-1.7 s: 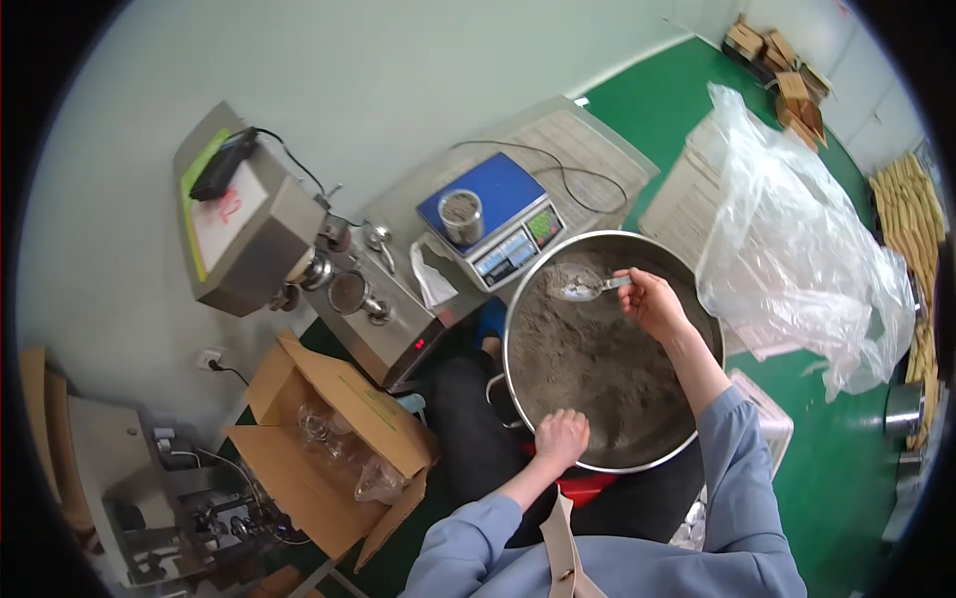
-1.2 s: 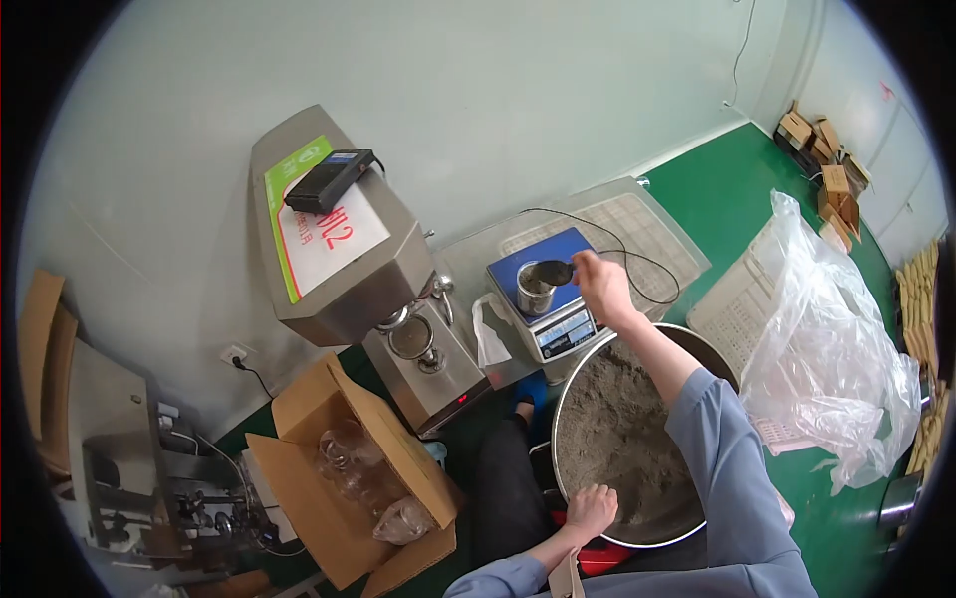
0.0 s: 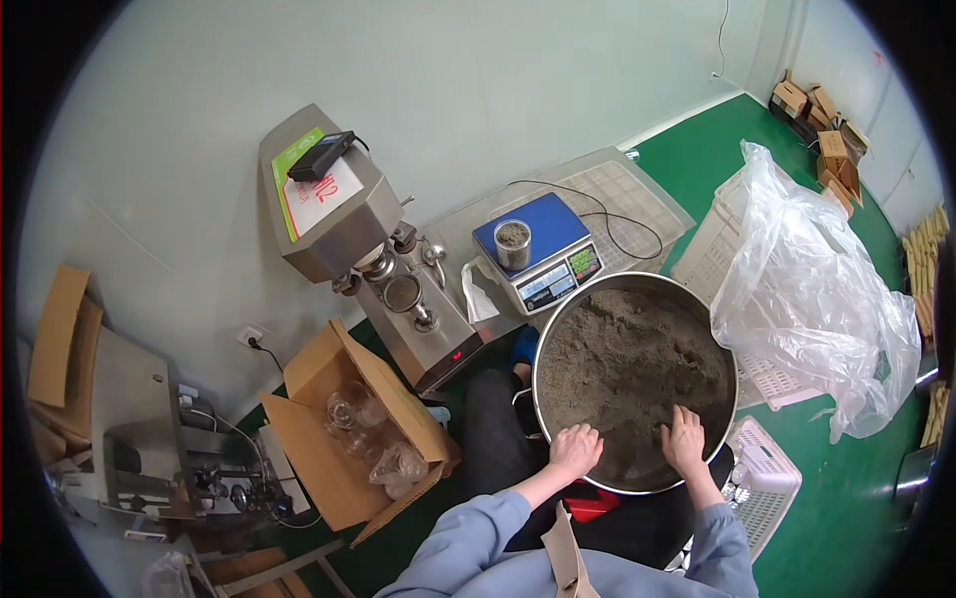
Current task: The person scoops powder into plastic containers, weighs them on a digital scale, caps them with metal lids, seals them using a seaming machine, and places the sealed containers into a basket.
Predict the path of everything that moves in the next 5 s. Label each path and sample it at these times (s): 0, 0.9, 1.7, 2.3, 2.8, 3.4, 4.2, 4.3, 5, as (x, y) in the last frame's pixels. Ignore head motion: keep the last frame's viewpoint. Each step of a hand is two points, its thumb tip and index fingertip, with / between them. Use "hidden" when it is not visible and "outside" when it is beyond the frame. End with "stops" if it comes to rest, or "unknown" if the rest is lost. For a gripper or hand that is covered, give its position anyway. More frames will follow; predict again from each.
clear plastic can: (512, 245) (512, 245) (512, 245) (512, 245) (512, 245) (513, 243) (509, 243) (508, 243) (593, 430)
metal pull-tab lid: hidden hidden hidden (365, 432) (589, 444) (629, 455) (631, 465) (631, 464) (663, 464)
left hand: (602, 444)/(591, 440) (353, 420)/(348, 415) (406, 460)/(405, 458) (366, 435)/(363, 434) (593, 427)/(592, 425) (511, 254)/(504, 241) (536, 249)/(474, 231) (537, 247)/(475, 231) (609, 449)/(598, 400)
right hand: (663, 429)/(674, 406) (619, 462)/(621, 452) (616, 460)/(616, 455) (609, 467)/(615, 456) (573, 461)/(602, 409) (611, 467)/(642, 431) (611, 476)/(643, 444) (612, 475)/(644, 443) (646, 471)/(682, 440)

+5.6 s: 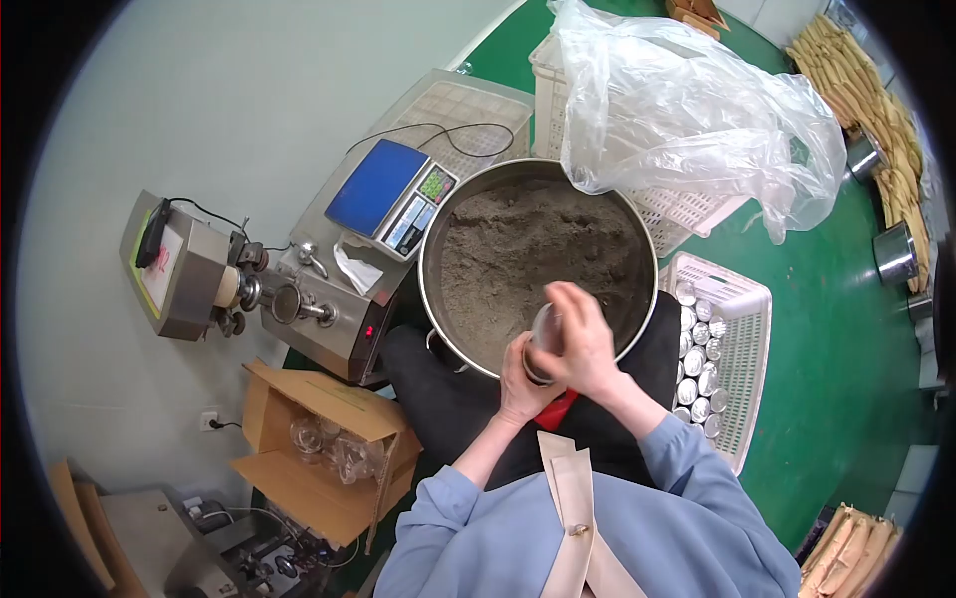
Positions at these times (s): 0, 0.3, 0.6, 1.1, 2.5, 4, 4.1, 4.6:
clear plastic can: (539, 363) (555, 376) (533, 344) (520, 332) (567, 361) (555, 346) (540, 335) (558, 334)
metal pull-tab lid: (545, 329) (509, 317) (564, 295) (506, 320) (573, 347) (536, 342) (528, 329) (557, 327)
left hand: (567, 374)/(537, 330) (577, 382)/(540, 339) (559, 359)/(510, 322) (569, 350)/(537, 317) (548, 363)/(540, 330) (523, 349)/(543, 335) (515, 338)/(536, 324) (537, 342)/(541, 323)
right hand: (540, 348)/(553, 289) (506, 337)/(510, 287) (553, 306)/(577, 267) (508, 338)/(500, 287) (561, 374)/(558, 323) (558, 306)/(531, 325) (562, 326)/(532, 325) (533, 358)/(580, 285)

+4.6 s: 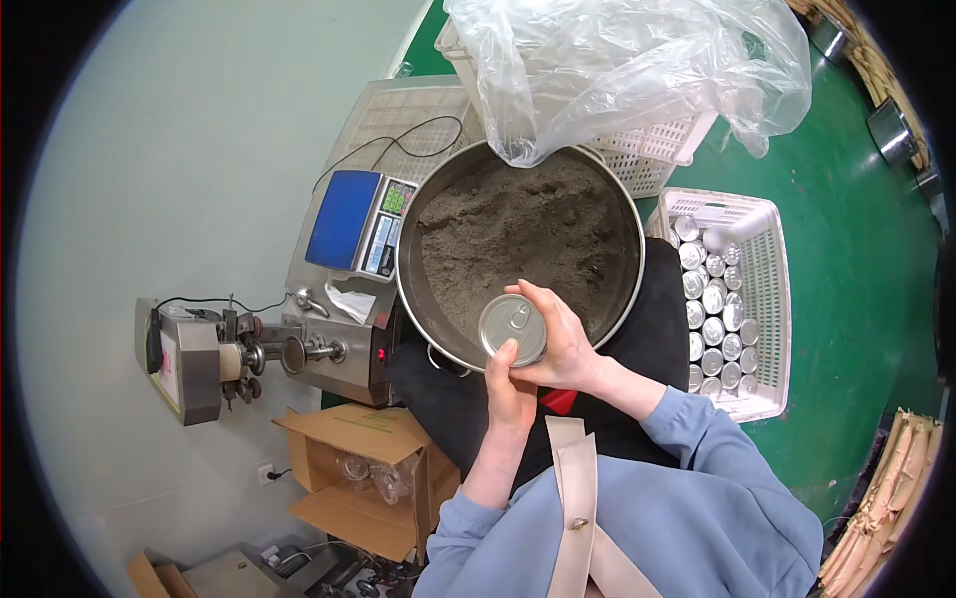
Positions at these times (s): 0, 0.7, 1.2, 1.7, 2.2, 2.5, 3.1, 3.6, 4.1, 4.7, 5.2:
clear plastic can: (517, 335) (334, 361) (287, 371) (285, 358) stops
metal pull-tab lid: (512, 329) (315, 365) (272, 372) (265, 358) stops
left hand: (506, 344)/(514, 318) (317, 375)/(335, 365) (272, 376)/(290, 373) (268, 367)/(280, 368) (278, 356)/(281, 349) (314, 371)/(293, 352) (165, 349)/(150, 358) (258, 328)/(209, 317) (344, 351)/(450, 265) unknown
right hand: (506, 361)/(525, 278) (550, 351)/(561, 352) (550, 348)/(558, 349) (550, 344)/(561, 349) (550, 344)/(560, 348) (550, 344)/(561, 349) (550, 346)/(559, 349) (543, 340)/(539, 311) (556, 316)/(558, 294) (549, 336)/(552, 327) (545, 336)/(553, 336)

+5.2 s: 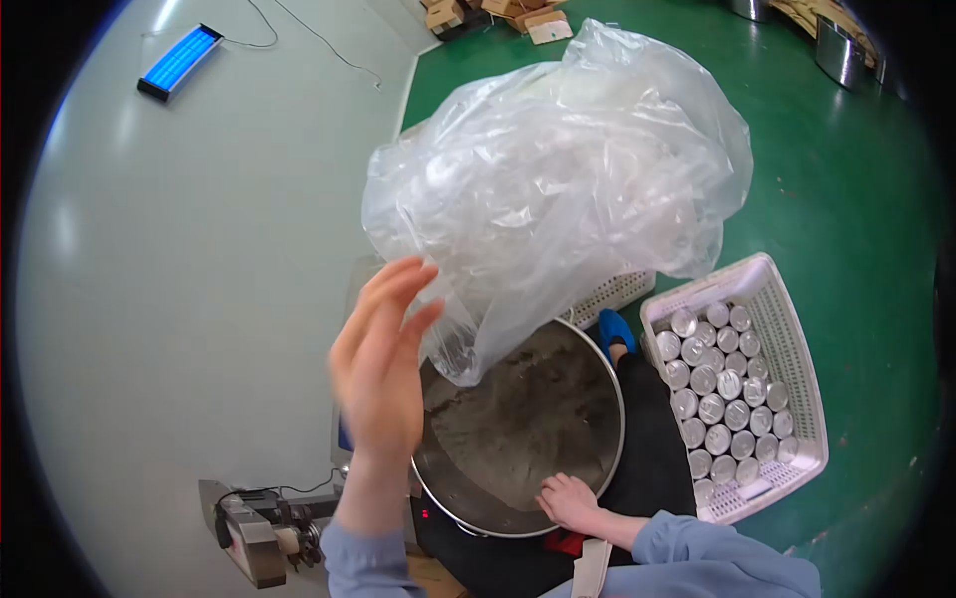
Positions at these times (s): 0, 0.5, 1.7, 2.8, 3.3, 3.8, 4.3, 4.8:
metal scoop: hidden hidden hidden (579, 416) (596, 405) (559, 446) (560, 446) (538, 427)
clear plastic can: hidden hidden hidden (451, 523) (446, 491) (436, 478) (444, 477) (475, 481)
left hand: (381, 312)/(419, 271) (445, 170)/(436, 163) (419, 162)/(399, 157) (432, 539)/(446, 503) (434, 498)/(437, 474) (414, 484)/(428, 462) (452, 478)/(430, 463) (495, 486)/(457, 464)
right hand: (539, 502)/(548, 498) (536, 499)/(538, 488) (528, 480)/(528, 482) (571, 449)/(569, 425) (575, 421)/(584, 416) (522, 441)/(529, 443) (533, 435)/(536, 443) (510, 423)/(512, 434)

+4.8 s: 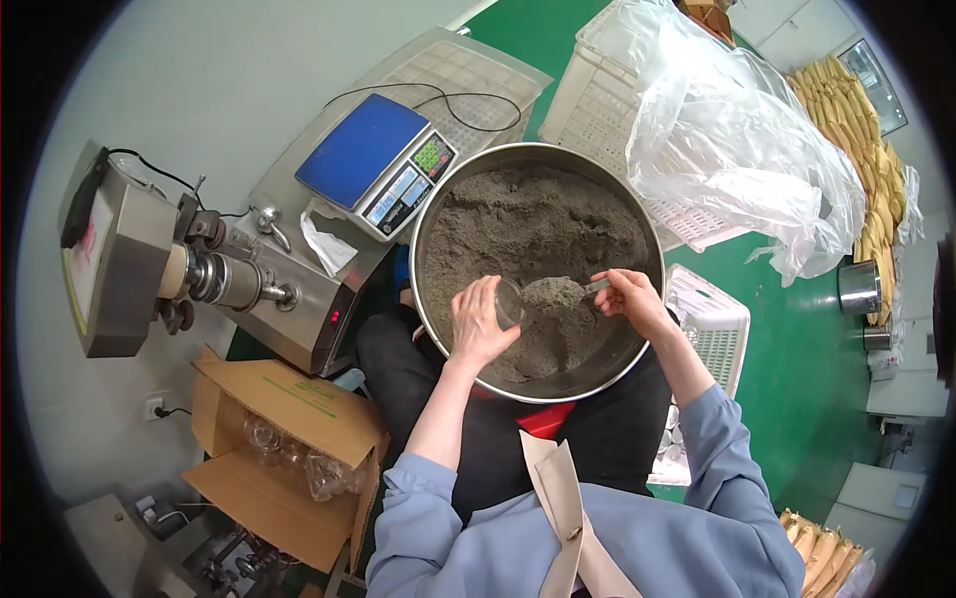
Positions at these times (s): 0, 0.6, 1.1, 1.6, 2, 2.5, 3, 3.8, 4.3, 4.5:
metal scoop: (560, 292) (508, 294) (527, 344) (548, 312) (548, 290) (543, 285) (515, 293) (549, 279) (520, 342) (540, 319)
clear plastic can: (499, 306) (500, 301) (484, 282) (486, 288) (488, 295) (494, 299) (506, 303) (496, 292) (483, 281) (483, 284)
left hand: (515, 324)/(495, 275) (515, 320)/(490, 275) (500, 297)/(463, 259) (504, 301)/(467, 263) (506, 311)/(473, 268) (510, 318)/(482, 272) (519, 322)/(495, 277) (515, 310)/(483, 269) (503, 296)/(466, 260) (504, 298)/(465, 263)
right hand: (610, 269)/(593, 280) (542, 326)/(529, 302) (533, 313)/(530, 321) (583, 290)/(572, 299) (593, 260)/(580, 273) (591, 259)/(577, 271) (534, 276)/(535, 278) (584, 265)/(577, 264) (538, 318)/(535, 325) (572, 295)/(563, 304)

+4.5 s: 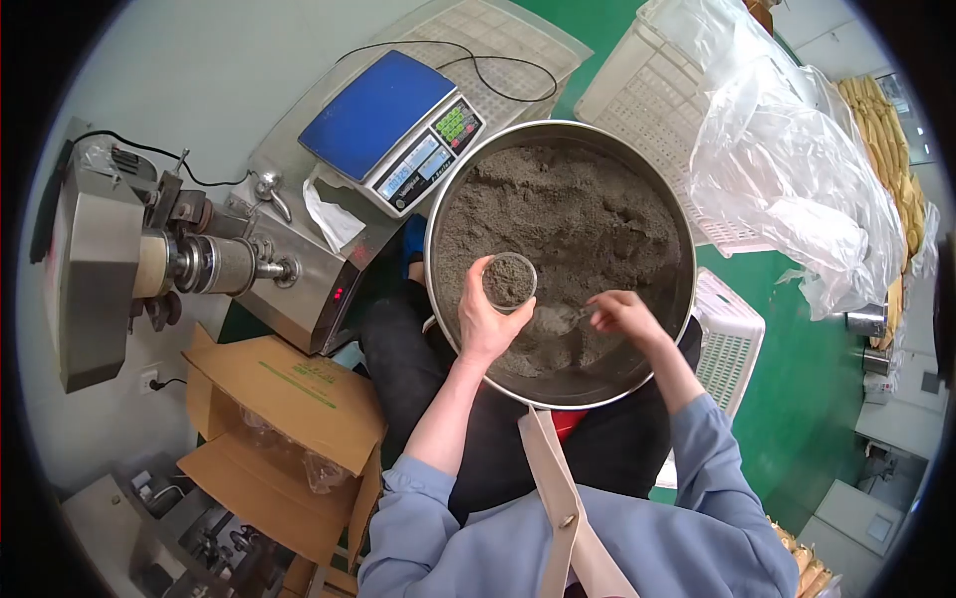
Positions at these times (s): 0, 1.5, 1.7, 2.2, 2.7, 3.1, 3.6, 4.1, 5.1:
metal scoop: (562, 317) (571, 279) (564, 288) (542, 286) (596, 308) (603, 316) stops
clear plastic can: (508, 283) (526, 298) (528, 298) (529, 299) (528, 297) (544, 327) (567, 382) (564, 393) (593, 405)
left hand: (530, 300)/(490, 257) (539, 316)/(512, 270) (541, 318)/(515, 270) (542, 319)/(516, 270) (540, 318)/(509, 269) (560, 353)/(533, 300) (572, 402)/(565, 351) (567, 409)/(563, 360) (601, 423)/(602, 379)
right hand: (599, 297)/(588, 305) (626, 270)/(616, 270) (616, 275)/(606, 277) (589, 312)/(582, 299) (618, 312)/(618, 312) (625, 339)/(627, 317) (607, 364)/(608, 360) (605, 362)/(607, 363) (582, 358)/(558, 361)

